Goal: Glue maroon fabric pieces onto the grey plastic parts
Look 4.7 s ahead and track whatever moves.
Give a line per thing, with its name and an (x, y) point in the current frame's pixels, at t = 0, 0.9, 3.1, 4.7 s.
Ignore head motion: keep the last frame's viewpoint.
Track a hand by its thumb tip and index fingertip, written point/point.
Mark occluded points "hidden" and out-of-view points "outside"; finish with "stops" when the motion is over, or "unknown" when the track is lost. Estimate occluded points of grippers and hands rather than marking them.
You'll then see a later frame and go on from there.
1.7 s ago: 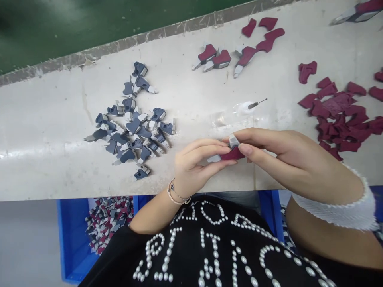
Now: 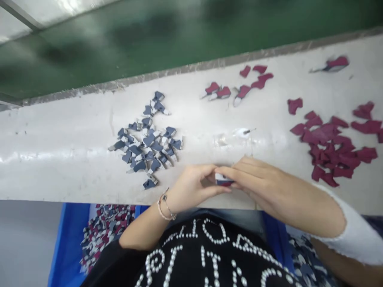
clear glue bottle with needle tip: (238, 134) (251, 129) (277, 133) hidden
grey plastic part with maroon piece attached: (224, 179) (200, 99) stops
grey plastic part: (160, 107) hidden (221, 148) (219, 148)
left hand: (235, 194)/(229, 181) (175, 105)/(163, 112) (233, 162)/(225, 130) (236, 162)/(219, 140)
right hand: (234, 186)/(211, 175) (237, 141)/(236, 125) (263, 151)/(263, 130) unknown

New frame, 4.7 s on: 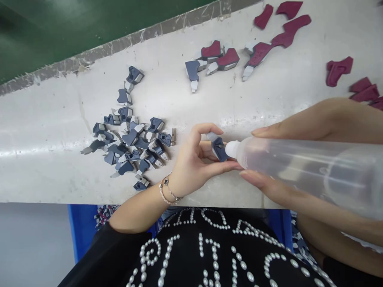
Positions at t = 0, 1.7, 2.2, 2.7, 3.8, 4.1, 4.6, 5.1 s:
clear glue bottle with needle tip: hidden hidden hidden (354, 118) (241, 127) stops
grey plastic part: (220, 149) (220, 147) (223, 150) (213, 144) (179, 128) (164, 131) (203, 153) (206, 155)
maroon fabric piece: (342, 67) (342, 67) (342, 67) (342, 67) (326, 65) hidden hidden hidden
left hand: (244, 170)/(219, 136) (243, 170)/(219, 135) (244, 172)/(222, 138) (238, 168)/(211, 136) (197, 127)/(178, 123) (184, 133)/(163, 127) (224, 182)/(207, 142) (217, 170)/(208, 151)

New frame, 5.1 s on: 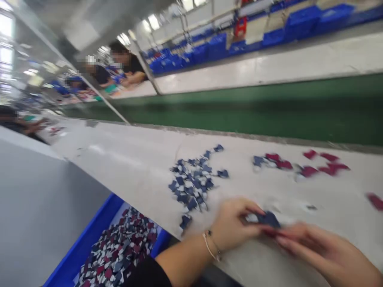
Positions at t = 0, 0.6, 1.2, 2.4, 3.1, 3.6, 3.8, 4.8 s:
grey plastic part: (266, 219) (274, 221) (280, 224) (283, 228) (286, 234) (288, 247) (291, 244) (248, 166)
maroon fabric piece: hidden (278, 223) (286, 227) (281, 230) (286, 238) (291, 252) (297, 251) (251, 166)
left hand: (279, 238)/(268, 218) (282, 240)/(273, 223) (283, 245)/(276, 227) (284, 249)/(279, 233) (291, 263)/(282, 245) (293, 270)/(286, 257) outside/(293, 266) (246, 171)/(240, 167)

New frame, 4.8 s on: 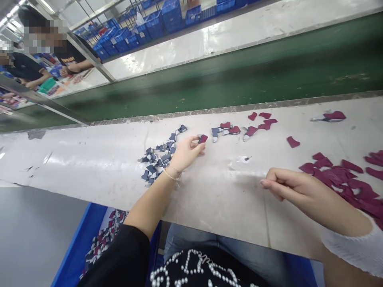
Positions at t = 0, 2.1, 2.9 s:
clear glue bottle with needle tip: (241, 163) (279, 152) (241, 150)
grey plastic part: (202, 140) (207, 133) (207, 133)
grey plastic part: (183, 128) (213, 163) (218, 170)
left hand: (203, 144)/(199, 142) (213, 163)/(217, 161) (227, 181)/(222, 168)
right hand: (262, 178)/(282, 194) (273, 163)/(269, 147) (245, 159)/(232, 146)

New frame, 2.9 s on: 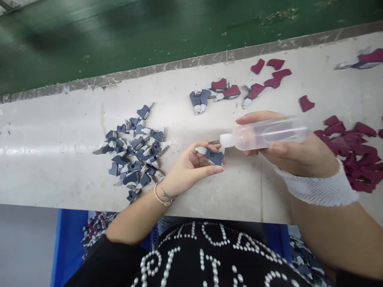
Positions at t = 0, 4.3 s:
clear glue bottle with needle tip: (266, 133) (282, 163)
grey plastic part: (212, 156) (220, 199)
left hand: (225, 170)/(216, 151) (250, 222)/(234, 167)
right hand: (265, 147)/(239, 122) (255, 153)/(264, 135)

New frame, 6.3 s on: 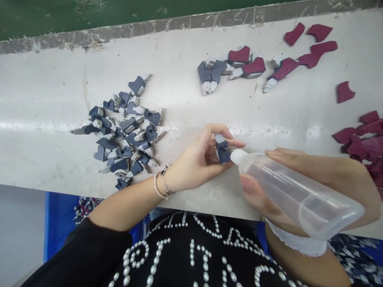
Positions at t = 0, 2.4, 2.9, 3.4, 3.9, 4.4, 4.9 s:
clear glue bottle with needle tip: hidden hidden hidden (301, 141) (261, 134) (266, 132) (266, 132)
grey plastic part: (223, 151) (221, 146) (223, 150) (222, 146) (221, 145) (221, 147) (235, 161)
maroon fabric piece: (345, 92) (345, 92) (345, 92) (345, 92) (345, 92) (330, 94) (306, 158)
left hand: (237, 166)/(230, 142) (232, 161)/(230, 137) (234, 167)/(235, 142) (228, 161)/(227, 136) (232, 161)/(227, 136) (234, 162)/(225, 139) (248, 188)/(236, 157)

